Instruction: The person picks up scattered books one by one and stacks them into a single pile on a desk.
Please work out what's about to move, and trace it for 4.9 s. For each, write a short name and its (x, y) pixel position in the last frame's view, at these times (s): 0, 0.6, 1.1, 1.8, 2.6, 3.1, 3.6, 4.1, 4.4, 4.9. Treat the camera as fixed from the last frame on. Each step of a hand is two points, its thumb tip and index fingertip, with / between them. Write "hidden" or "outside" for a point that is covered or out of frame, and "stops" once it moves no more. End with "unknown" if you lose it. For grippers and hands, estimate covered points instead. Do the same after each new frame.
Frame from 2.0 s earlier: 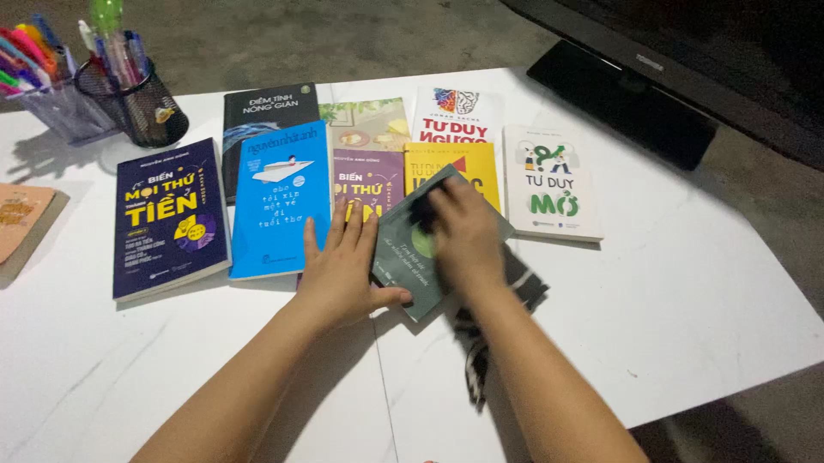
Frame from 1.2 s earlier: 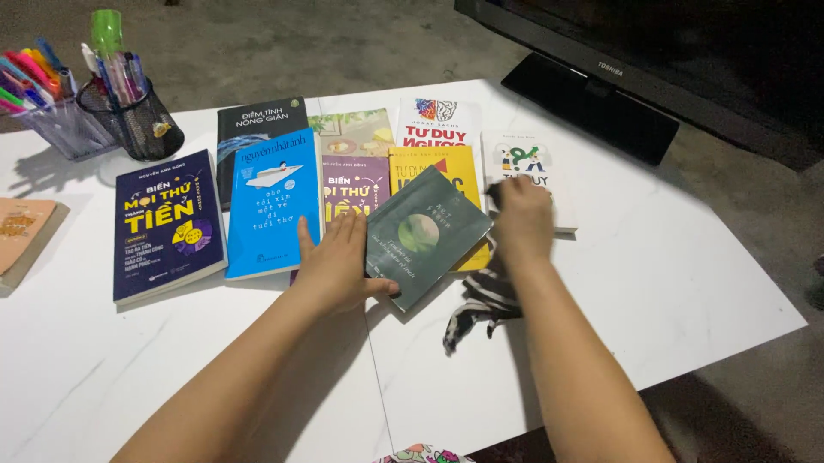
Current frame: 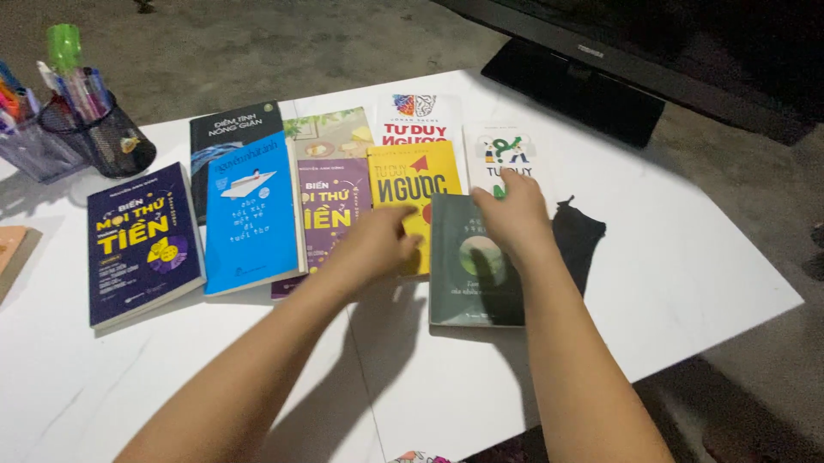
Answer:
light green illustrated book: (330, 136) (330, 136) (328, 133) (334, 126) (346, 64) (301, 154) (364, 186) (139, 207) outside outside
left hand: (416, 242)/(409, 212) (343, 244)/(332, 200) (340, 243)/(331, 202) (342, 244)/(332, 203) (333, 248)/(317, 203) (264, 174)/(274, 152) (308, 219)/(317, 204) (75, 241)/(97, 224) outside outside
right hand: (476, 192)/(504, 174) (357, 150)/(384, 130) (342, 158)/(379, 128) (367, 128)/(377, 124) (388, 52)/(379, 45) (376, 129)/(366, 119) (408, 181)/(407, 158) (221, 187)/(214, 151) (142, 322)/(98, 282) (188, 286)/(156, 274)

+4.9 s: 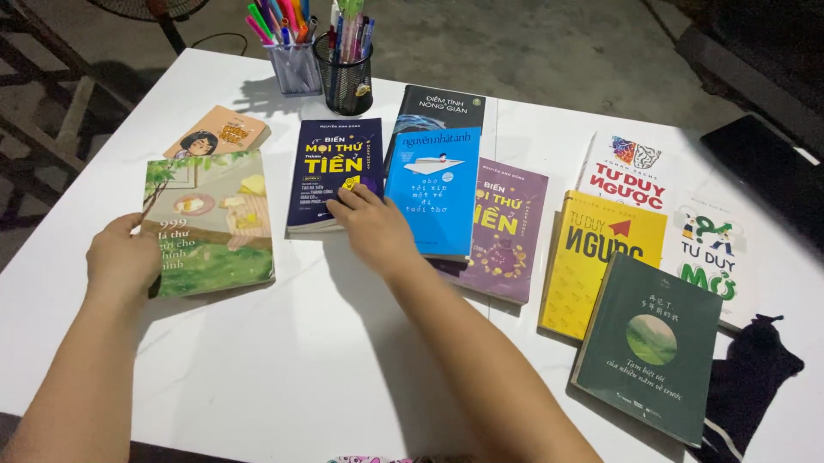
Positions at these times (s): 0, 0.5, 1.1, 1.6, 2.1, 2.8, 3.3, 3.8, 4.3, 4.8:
light green illustrated book: (209, 224) (287, 230) (293, 234) (293, 234) (293, 234) (293, 234) (293, 177) (293, 110) (331, 212) (369, 195)
navy book with yellow title: (336, 174) (377, 140) (367, 188) (567, 141) (501, 150) (313, 215) (298, 198) (301, 176) (312, 202) (320, 205)
left hand: (149, 229)/(143, 215) (236, 236)/(226, 219) (335, 200)/(336, 181) (503, 180)/(512, 131) (454, 178)/(456, 156) (286, 224)/(278, 228) (283, 211)/(278, 186) (305, 219)/(281, 190) (287, 217)/(275, 217) (311, 214)/(269, 185)
right hand: (354, 222)/(334, 201) (417, 178)/(412, 158) (410, 235)/(432, 191) (575, 201)/(592, 167) (529, 182)/(543, 154) (338, 218)/(362, 214) (336, 218)/(362, 179) (335, 207)/(361, 188) (352, 213)/(365, 212) (420, 201)/(453, 161)

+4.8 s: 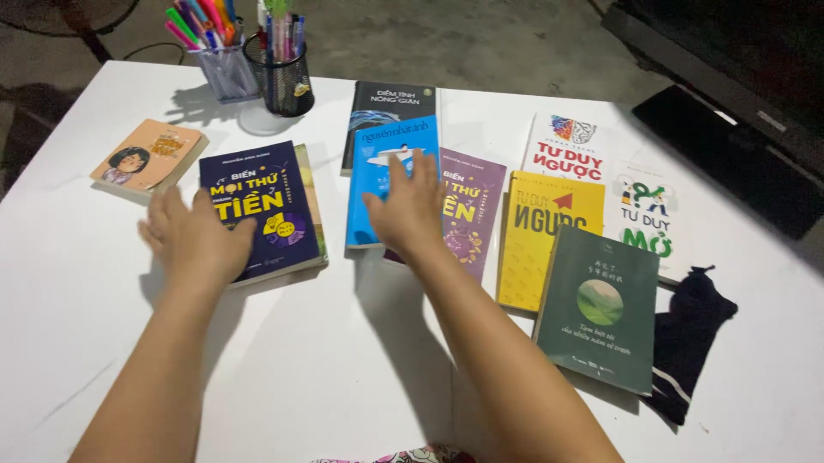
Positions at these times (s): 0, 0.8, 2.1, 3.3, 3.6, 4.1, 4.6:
bright blue book: (390, 180) (401, 177) (384, 175) (583, 175) (584, 186) stops
left hand: (254, 223)/(204, 196) (455, 216)/(442, 183) (429, 217)/(417, 180) (434, 158)/(420, 154) (414, 143)/(404, 145) (414, 139)/(382, 111) (399, 143)/(347, 114)
right hand: (366, 197)/(395, 154) (444, 233)/(453, 193) (457, 200)/(465, 183) (594, 150)/(692, 147) (430, 172)/(470, 117) (419, 205)/(437, 165) (421, 201)/(438, 164)

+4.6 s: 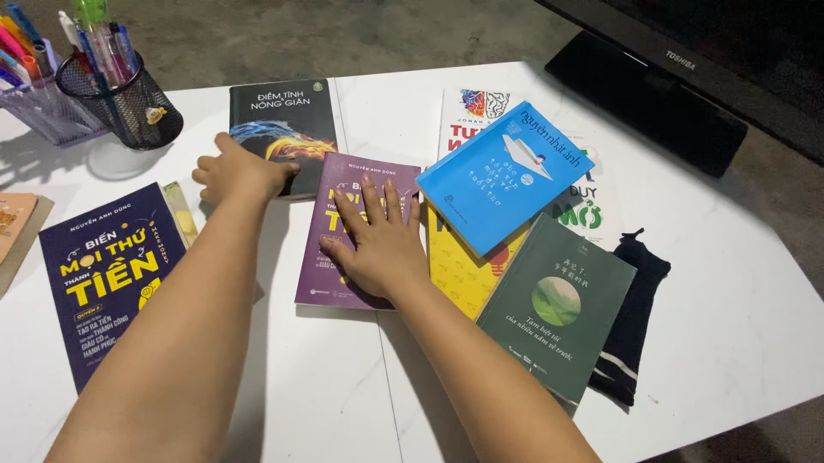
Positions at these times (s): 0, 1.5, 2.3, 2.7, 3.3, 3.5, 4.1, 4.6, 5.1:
light green illustrated book: (180, 219) (180, 219) (180, 219) (180, 219) (180, 219) (195, 259) (156, 362) hidden hidden
navy book with yellow title: (118, 278) (137, 290) (194, 302) (304, 224) (339, 233) stops
black book with flame artwork: (283, 139) (7, 296) (87, 305) (120, 278) (124, 289) (110, 299) (130, 285) stops
left hand: (295, 170)/(225, 146) outside/(3, 294) (48, 317)/(74, 305) (56, 298)/(91, 289) (76, 327)/(46, 320) (71, 333)/(40, 323) (84, 319)/(50, 297) (217, 253)/(160, 200) (432, 266)/(426, 212)
right hand: (324, 243)/(339, 192) (192, 321)/(201, 279) (219, 301)/(243, 285) (342, 233)/(334, 210) (242, 301)/(248, 247) (184, 364)/(185, 300) (196, 362)/(185, 304) (304, 233)/(311, 188) (449, 246)/(473, 188)

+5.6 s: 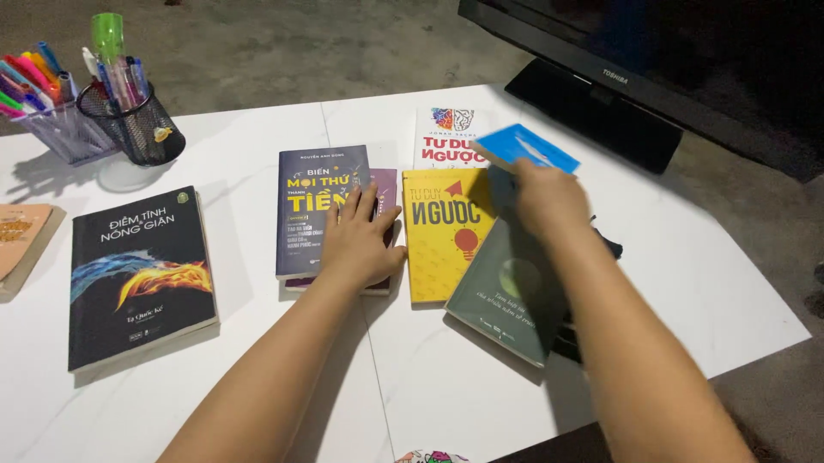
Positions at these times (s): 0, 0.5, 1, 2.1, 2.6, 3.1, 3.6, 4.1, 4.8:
bright blue book: (528, 154) (570, 193) stops
white book with red title and brain: (452, 141) (452, 141) (445, 137) (434, 128) (421, 109) (404, 79) (318, 162) (329, 166) (134, 260)
left hand: (404, 253)/(396, 208) (409, 264)/(400, 215) (406, 263)/(401, 203) (408, 269)/(407, 210) (404, 270)/(409, 208) (385, 198)/(348, 154) (324, 186)/(338, 168) (324, 213)/(319, 187) (103, 274)/(109, 261)
right hand: (524, 182)/(520, 175) (495, 180)/(506, 165) (452, 164)/(479, 150) (459, 154)/(469, 152) (459, 121)/(461, 115) (451, 61)/(442, 50) (376, 149)/(386, 133) (367, 198)/(365, 171) (190, 256)/(191, 237)

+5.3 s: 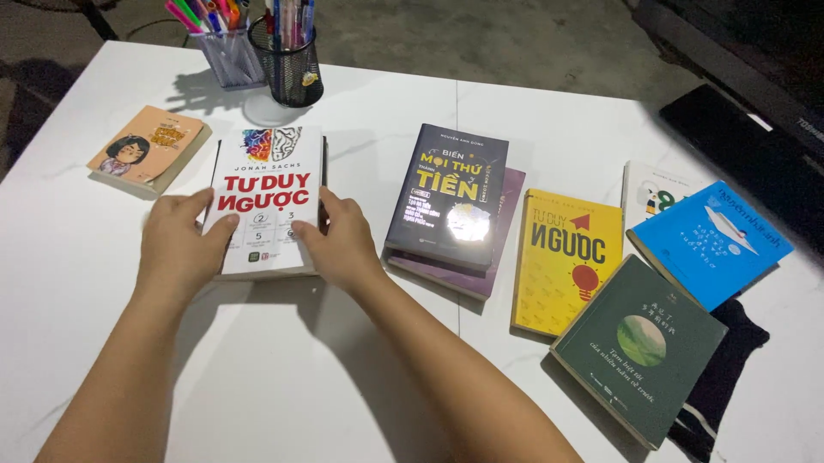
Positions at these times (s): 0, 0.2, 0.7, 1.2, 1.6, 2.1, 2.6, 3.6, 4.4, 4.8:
navy book with yellow title: (448, 195) (448, 195) (448, 195) (448, 195) (452, 190) (456, 190) (495, 184) (333, 139) (253, 204) (248, 200)
white book with red title and brain: (265, 201) (265, 201) (260, 200) (265, 204) (266, 206) (266, 206) (266, 206) (251, 208) (234, 282) (234, 282)
left hand: (233, 221)/(209, 193) (225, 231)/(208, 200) (225, 244)/(204, 202) (232, 247)/(222, 217) (411, 214)/(400, 176) (444, 193)/(436, 182) (467, 213)/(468, 182) (220, 214)/(196, 182) (157, 197)/(208, 185) (163, 198)/(201, 181)
right hand: (299, 227)/(316, 198) (296, 261)/(319, 199) (288, 276)/(300, 212) (330, 267)/(303, 226) (485, 219)/(506, 187) (497, 233)/(520, 211) (527, 228)/(538, 197) (383, 160)/(384, 140) (292, 220)/(320, 182) (279, 224)/(318, 185)

